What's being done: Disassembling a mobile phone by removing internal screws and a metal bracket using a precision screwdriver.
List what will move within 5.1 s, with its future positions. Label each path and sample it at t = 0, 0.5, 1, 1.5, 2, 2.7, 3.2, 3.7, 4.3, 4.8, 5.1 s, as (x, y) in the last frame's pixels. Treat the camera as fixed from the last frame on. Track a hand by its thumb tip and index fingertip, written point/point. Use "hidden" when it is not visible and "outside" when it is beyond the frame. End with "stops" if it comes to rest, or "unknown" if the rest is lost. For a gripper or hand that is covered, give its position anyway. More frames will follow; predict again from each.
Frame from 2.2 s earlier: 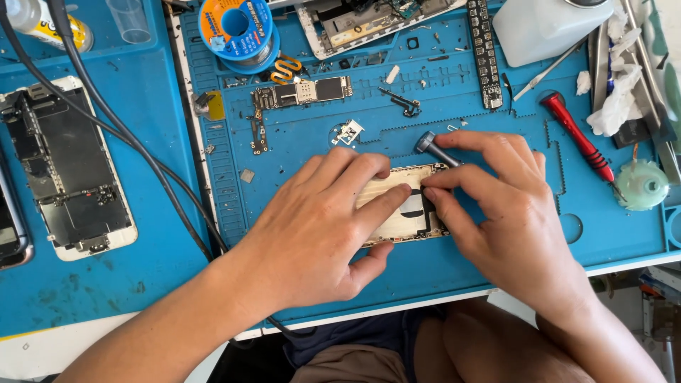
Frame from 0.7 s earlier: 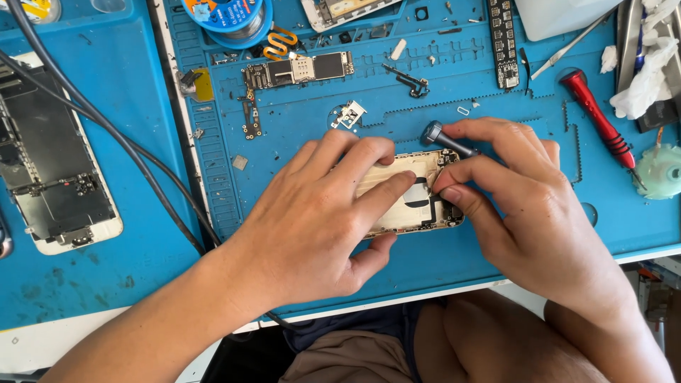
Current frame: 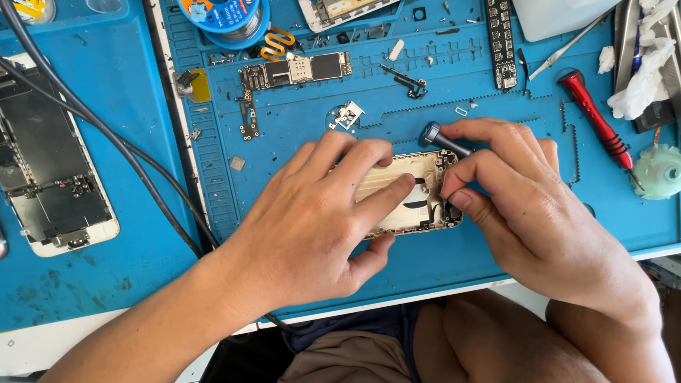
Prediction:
gold phone rear housing: (385, 196) (386, 194) (390, 193) (390, 191) (392, 195) (403, 192) (410, 187) (409, 195) (408, 206) (404, 203) (407, 200)
left hand: (383, 231)/(401, 185) (380, 230)/(415, 184) (389, 233)/(444, 185) (388, 228)/(411, 181) (404, 213)/(430, 179) (390, 220)/(426, 176) (400, 218)/(433, 179) (400, 214)/(430, 184) (426, 230)/(439, 203) (416, 231)/(423, 203) (407, 231)/(424, 197)
right hand: (460, 191)/(454, 201) (478, 187)/(435, 168) (481, 224)/(480, 216) (463, 235)/(453, 216) (476, 228)/(459, 219) (499, 198)/(511, 168) (470, 223)/(467, 202) (472, 222)/(491, 213) (462, 213)/(477, 200) (474, 209)/(477, 202) (472, 213)/(479, 210)

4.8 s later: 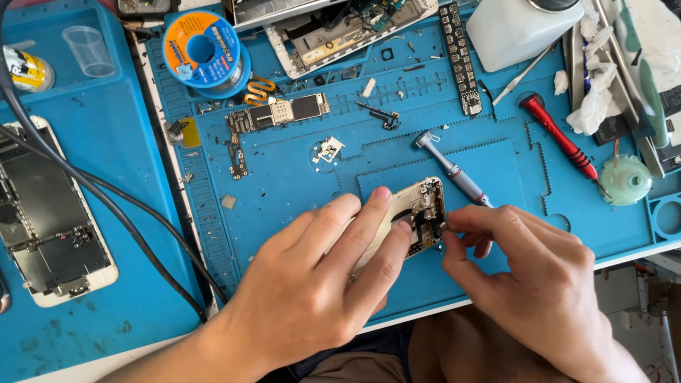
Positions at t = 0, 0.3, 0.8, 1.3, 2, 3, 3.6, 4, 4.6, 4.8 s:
gold phone rear housing: (383, 233) (386, 230) (393, 230) (395, 225) (402, 229) (402, 248) (416, 261) (427, 275) (438, 279) (439, 278)
left hand: (396, 259)/(401, 232) (388, 259)/(401, 226) (390, 256)/(405, 226) (393, 249)/(402, 221) (395, 247)/(408, 223) (414, 263)/(418, 257) (398, 292)/(420, 274) (414, 276)/(429, 268) (410, 268)/(425, 276) (410, 277)/(429, 287)
right hand: (453, 230)/(454, 223) (451, 234)/(457, 231) (446, 241)/(492, 233) (442, 264)/(468, 241) (450, 254)/(491, 226) (431, 259)/(476, 235) (467, 229)/(472, 236) (467, 229)/(473, 236) (489, 233)/(496, 235) (485, 236)/(496, 241)

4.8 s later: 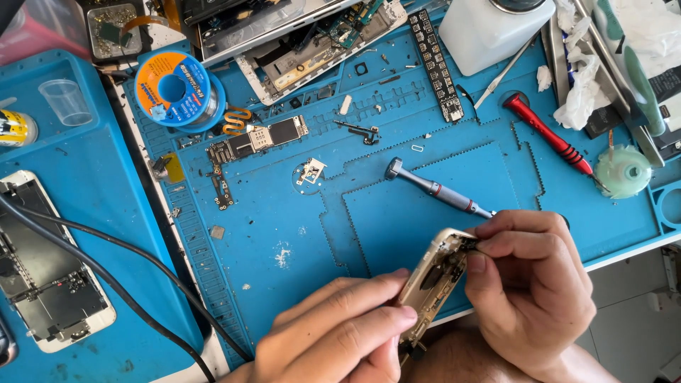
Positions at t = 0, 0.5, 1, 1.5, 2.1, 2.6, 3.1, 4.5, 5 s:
gold phone rear housing: (426, 298) (429, 297) (425, 302) (425, 303) (422, 308) (423, 305) (428, 300) (385, 284) (381, 284)
gray precision screwdriver: (447, 195) (447, 195) (447, 195) (447, 195) (447, 195) (447, 195) (460, 199) (567, 250) (550, 271)
left hand: (389, 306)/(411, 313) (396, 342)/(415, 326) (396, 330)/(414, 325) (402, 343)/(412, 330) (407, 304)/(409, 317) (386, 311)/(395, 299) (380, 301)/(382, 283) (365, 281)/(377, 261) (361, 271)/(374, 254)
right hand: (473, 248)/(486, 251) (479, 261)/(505, 254) (462, 263)/(480, 267) (465, 272)/(484, 271) (456, 279)/(464, 265) (497, 292)/(491, 272) (481, 227)/(485, 180) (486, 255)/(543, 239) (475, 267)/(524, 259)

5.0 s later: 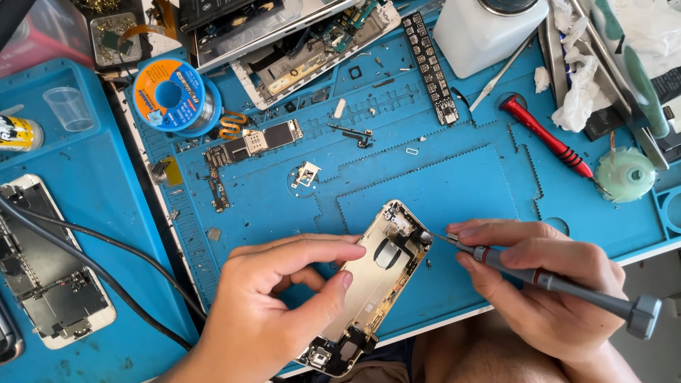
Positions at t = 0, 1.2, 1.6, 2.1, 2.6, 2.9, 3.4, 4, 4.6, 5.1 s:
gold phone rear housing: (369, 287) (362, 285) (365, 286) (352, 265) (345, 261) (333, 258) (336, 260) (342, 256) stops
gray precision screwdriver: (537, 277) (526, 261) (523, 265) (514, 268) (511, 283) (518, 279) (520, 273) (510, 274) (486, 278) (492, 273)
left hand: (350, 274)/(363, 257) (341, 268)/(359, 248) (341, 269)/(358, 252) (320, 250)/(350, 227) (318, 251)/(344, 226) (399, 273)/(390, 259) (417, 254)/(408, 252) (408, 252)/(406, 242) (415, 256)/(410, 246) (409, 254)/(408, 243)
right hand: (466, 272)/(514, 264) (505, 266)/(536, 246) (493, 262)/(540, 250) (478, 270)/(517, 245) (476, 278)/(589, 300) (485, 269)/(622, 291) (482, 274)/(527, 250) (476, 276)/(510, 248) (457, 272)/(450, 255) (467, 281)/(458, 248)

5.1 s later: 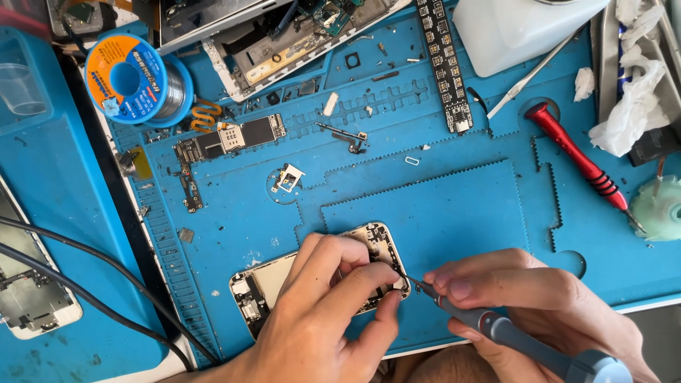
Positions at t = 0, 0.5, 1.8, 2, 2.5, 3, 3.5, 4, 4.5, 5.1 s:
gold phone rear housing: (319, 279) (318, 279) (318, 281) (317, 281) (316, 283) (312, 285) (310, 285) (308, 293) stops
gray precision screwdriver: (490, 322) (471, 313) (475, 323) (467, 319) (390, 352) hidden hidden hidden outside outside
left hand: (397, 285)/(396, 274) (394, 282)/(394, 273) (395, 288)/(394, 276) (394, 289)/(392, 275) (391, 290)/(390, 279) (387, 291)/(386, 283) (392, 298)/(382, 281) (389, 313)/(379, 297) (391, 313)/(378, 303) (390, 307)/(381, 311)
right hand: (458, 330)/(453, 292) (450, 306)/(437, 300) (443, 319)/(442, 296) (439, 314)/(437, 298) (436, 350)/(433, 329) (429, 373)/(445, 339) (466, 366)/(445, 341) (482, 381)/outside (480, 337)/(484, 310) (501, 340)/(569, 339)

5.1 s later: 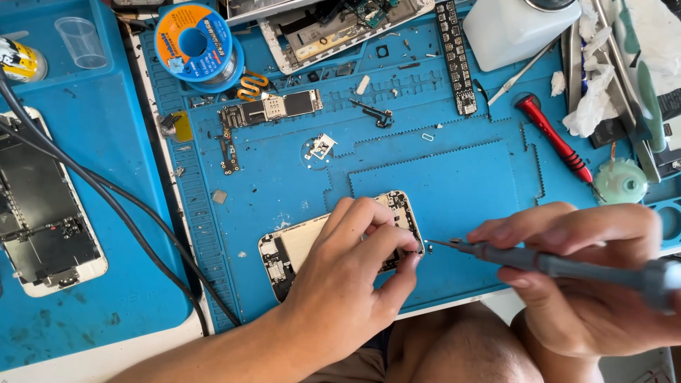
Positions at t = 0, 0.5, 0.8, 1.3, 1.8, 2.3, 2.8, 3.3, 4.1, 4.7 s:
gold phone rear housing: (340, 246) (344, 246) (344, 246) (347, 246) (347, 246) (347, 246) (346, 253) (338, 225) (341, 218) (341, 217)
gray precision screwdriver: (541, 262) (572, 218) (572, 203) (584, 213) (571, 225) (523, 220) (374, 225) stops
left hand: (414, 253)/(410, 252) (424, 248)/(422, 244) (417, 248)/(420, 247) (417, 247)/(420, 227) (422, 248)/(423, 240) (342, 255)/(360, 249) (335, 256)/(341, 258) (334, 308)/(348, 310) (334, 288)/(330, 297) (311, 291)/(305, 309)
right hand: (512, 265)/(565, 252) (526, 230)/outside (532, 225)/(677, 174) (537, 227)/outside (523, 233)/outside (524, 215)/(546, 192) (402, 285)/(371, 212) (388, 259)/(382, 192) (389, 254)/(383, 190) (389, 252)/(384, 188)

